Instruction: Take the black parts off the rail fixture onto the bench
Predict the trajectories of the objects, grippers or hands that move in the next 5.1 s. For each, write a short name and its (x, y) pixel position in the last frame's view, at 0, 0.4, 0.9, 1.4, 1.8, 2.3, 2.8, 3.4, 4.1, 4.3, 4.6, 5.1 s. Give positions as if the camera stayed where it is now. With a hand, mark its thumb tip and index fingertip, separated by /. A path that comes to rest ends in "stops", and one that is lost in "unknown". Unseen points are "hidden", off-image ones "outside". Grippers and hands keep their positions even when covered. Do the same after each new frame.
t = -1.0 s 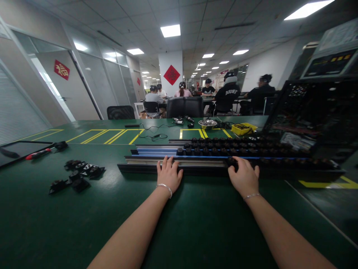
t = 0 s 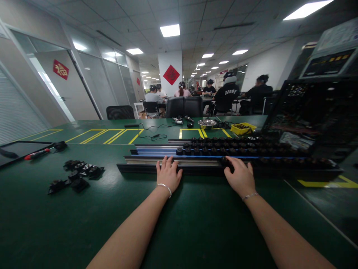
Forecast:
black plastic clip part: (225, 161) (223, 161) (220, 161) (218, 161) (214, 160) (212, 160) (209, 160) (206, 160) (203, 160) (201, 161) (200, 161) (197, 161)
right hand: (229, 167)/(226, 157) (227, 167)/(224, 158) (225, 168)/(221, 158) (224, 169)/(219, 158) (221, 170)/(216, 159) (220, 172)/(214, 158) (217, 173)/(211, 159) (213, 175)/(208, 159) (211, 177)/(207, 161) (210, 178)/(205, 165) (210, 179)/(204, 165) (209, 180)/(200, 165)

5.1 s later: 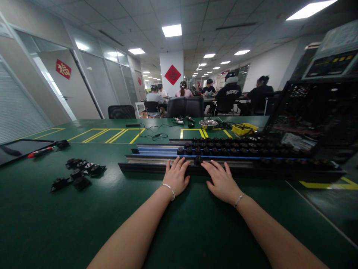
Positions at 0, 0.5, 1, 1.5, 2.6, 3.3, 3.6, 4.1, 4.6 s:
black plastic clip part: (198, 161) (194, 160) (190, 160) (186, 159) (180, 158) (175, 158) (173, 158) (173, 158) (170, 159)
left hand: (188, 176)/(189, 163) (192, 179)/(197, 162) (190, 179)/(196, 161) (189, 176)/(190, 162) (185, 172)/(185, 160) (180, 172)/(180, 162) (176, 172)/(177, 162) (176, 171)/(178, 158) (173, 170)/(176, 158)

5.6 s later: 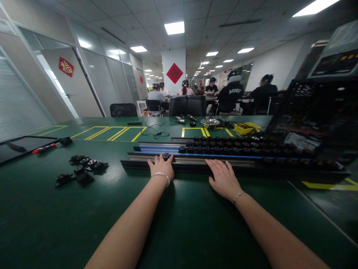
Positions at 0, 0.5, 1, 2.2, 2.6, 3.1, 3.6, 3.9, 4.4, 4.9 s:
black plastic clip part: (166, 156) (162, 156) (160, 156) (154, 156) (151, 156) (149, 156) (146, 156) (145, 156) (142, 155) (141, 155)
left hand: (169, 168)/(171, 156) (166, 167)/(168, 155) (164, 167)/(166, 155) (158, 166)/(160, 155) (156, 165)/(157, 154) (153, 164)/(154, 154) (151, 164)/(152, 154) (150, 164)/(151, 154) (147, 163)/(148, 154) (147, 163)/(147, 154)

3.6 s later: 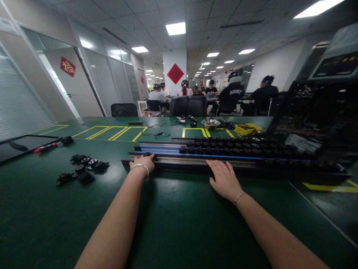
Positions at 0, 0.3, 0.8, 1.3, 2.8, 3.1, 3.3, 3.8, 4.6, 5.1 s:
black plastic clip part: (147, 155) (146, 155) (143, 155) (142, 155) hidden hidden (130, 155) (130, 156) (126, 154) (118, 159)

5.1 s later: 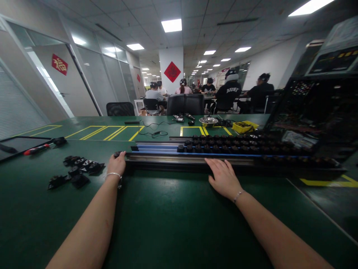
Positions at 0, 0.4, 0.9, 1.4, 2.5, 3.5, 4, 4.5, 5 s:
black plastic clip part: (113, 159) (106, 163) (97, 168) (89, 168) stops
black plastic clip part: (266, 159) (266, 159) (266, 159) (266, 159) (263, 159) (257, 160) (255, 160) (252, 159) (248, 159)
right hand: (211, 174)/(205, 160) (211, 174)/(206, 160) (212, 174)/(206, 159) (224, 163)/(224, 152) (251, 161)/(268, 155) (250, 162)/(260, 156) (250, 162)/(258, 156) (248, 162)/(253, 155) (246, 162)/(250, 155)

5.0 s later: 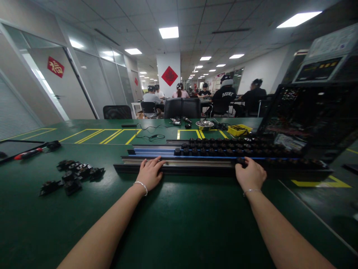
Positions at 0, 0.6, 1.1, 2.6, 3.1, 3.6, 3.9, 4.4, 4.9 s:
black plastic clip part: (242, 161) (239, 161) (238, 161) (233, 162) (232, 162) (229, 162) (227, 162) (224, 162) (221, 162)
right hand: (240, 165)/(244, 158) (238, 164)/(240, 159) (236, 165)/(238, 160) (232, 164)/(232, 159) (231, 164)/(231, 159) (230, 165)/(229, 160) (229, 165)/(228, 159) (228, 165)/(226, 160) (226, 166)/(223, 160)

